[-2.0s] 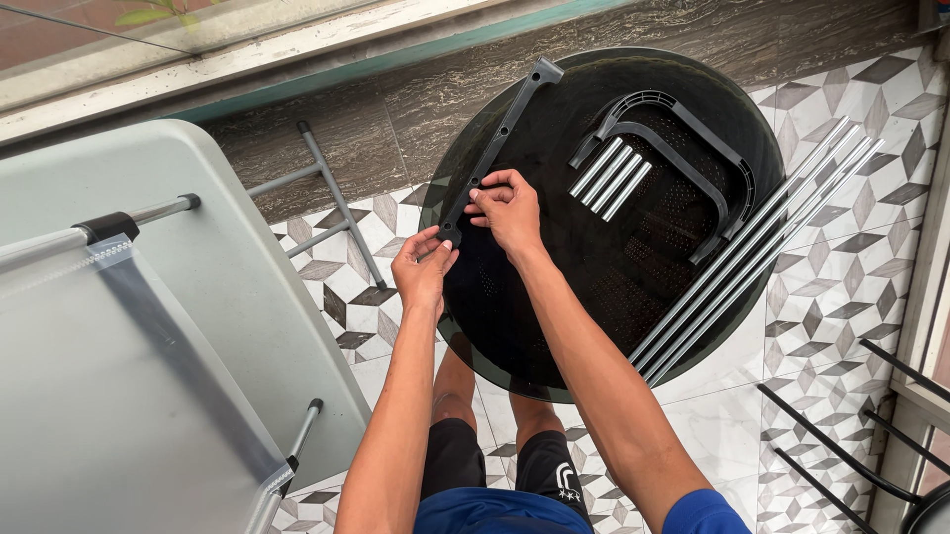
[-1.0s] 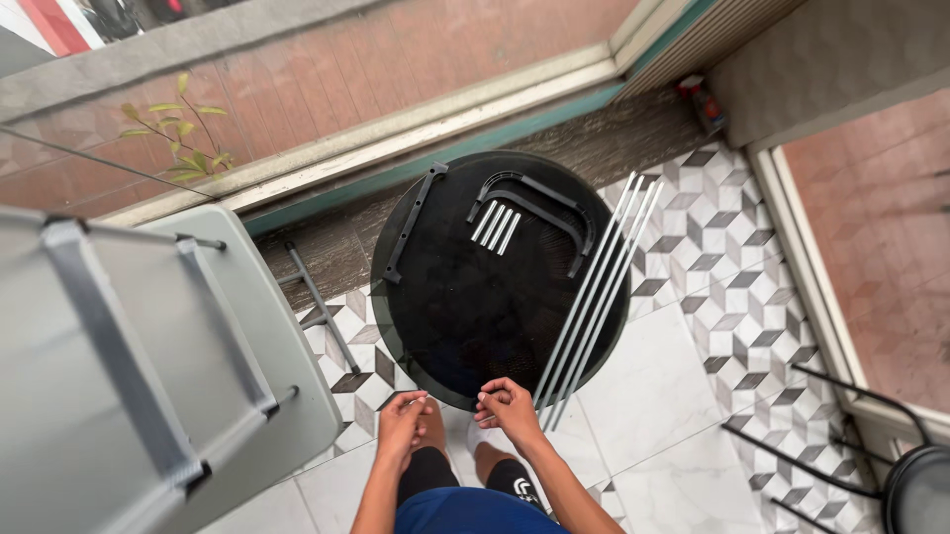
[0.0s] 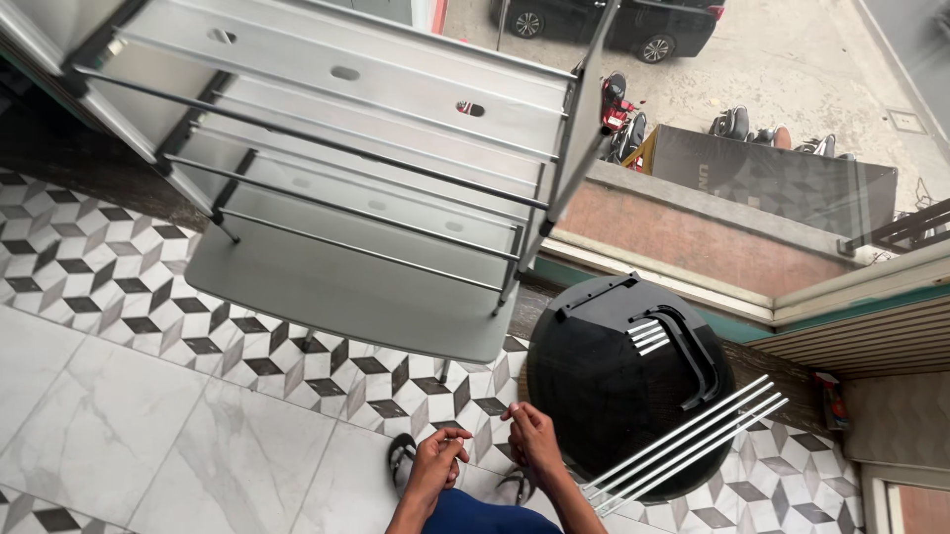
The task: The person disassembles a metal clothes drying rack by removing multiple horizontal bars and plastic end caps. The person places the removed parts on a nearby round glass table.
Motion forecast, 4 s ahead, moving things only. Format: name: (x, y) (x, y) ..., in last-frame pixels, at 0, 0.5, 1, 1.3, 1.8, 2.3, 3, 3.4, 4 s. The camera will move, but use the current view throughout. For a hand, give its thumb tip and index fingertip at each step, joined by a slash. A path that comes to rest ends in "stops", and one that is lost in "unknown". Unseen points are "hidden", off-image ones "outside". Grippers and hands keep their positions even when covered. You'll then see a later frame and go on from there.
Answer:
translucent plastic side panel: (585, 122) (585, 122) (585, 122) (585, 122) (585, 122) (576, 112) (574, 130) (575, 135) (581, 143)
left hand: (458, 439)/(467, 437) (397, 353)/(408, 353) (440, 237)/(454, 237) (489, 105)/(505, 101) (591, 4)/outside outside outside (595, 12)/(615, 3) (601, 9)/(621, 0)
right hand: (514, 404)/(505, 420) (526, 291)/(513, 295) (534, 206)/(562, 192) (526, 187)/(564, 172) (540, 182)/(558, 179) (545, 192)/(560, 189) (549, 199)/(564, 199) (588, 217)/(588, 197) (600, 187)/(594, 181)

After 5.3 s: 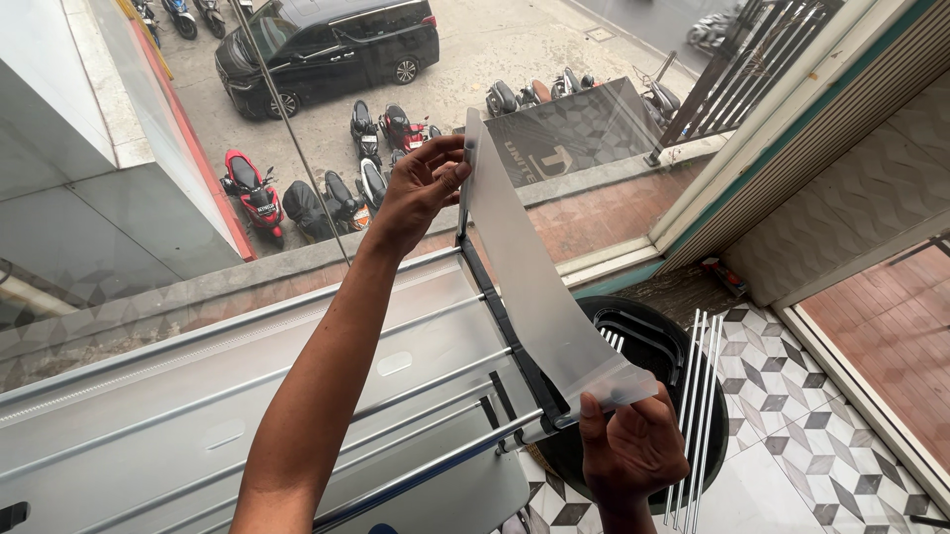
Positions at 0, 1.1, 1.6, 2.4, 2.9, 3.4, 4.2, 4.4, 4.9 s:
translucent plastic side panel: (528, 282) (618, 234) (762, 350) outside (678, 469) (615, 436) (600, 433) (600, 432) (590, 417)
left hand: (467, 166)/(475, 146) (457, 62)/(465, 11) (634, 280)/(672, 191) (850, 528)/(847, 469) (618, 446)/(611, 421) (566, 415)/(562, 403) (555, 419)/(552, 410) stops
right hand: (588, 397)/(613, 385) (713, 378)/(752, 355) (904, 501)/(895, 484) outside (741, 501)/(735, 492) (661, 461)/(666, 456) (641, 460)/(647, 456) (642, 457)/(649, 454) (649, 457)/(656, 454)

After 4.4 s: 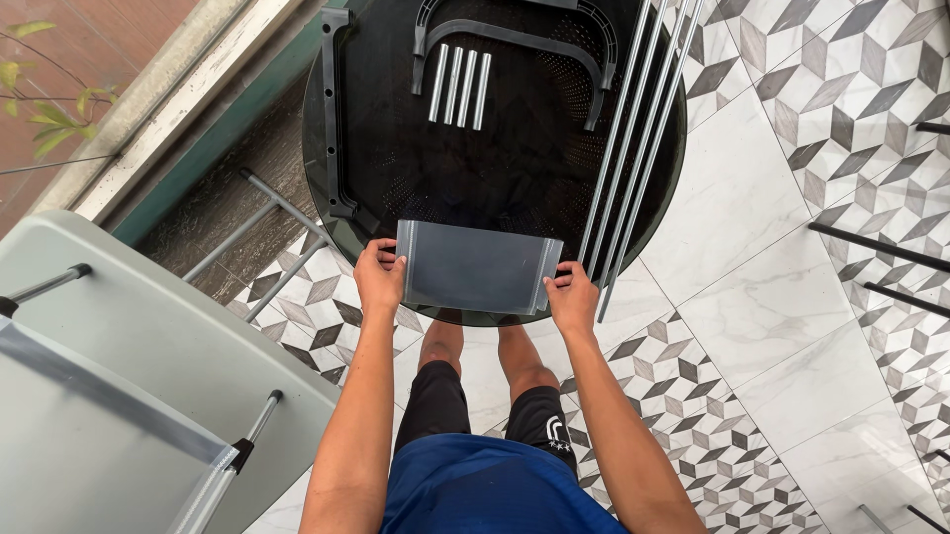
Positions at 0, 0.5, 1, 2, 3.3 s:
translucent plastic side panel: (475, 268) (452, 256) stops
left hand: (403, 259)/(396, 244) (398, 275)/(391, 260) (396, 434)/(408, 421) unknown
right hand: (546, 280)/(559, 269) (554, 287)/(567, 278) (533, 376)/(535, 371) unknown

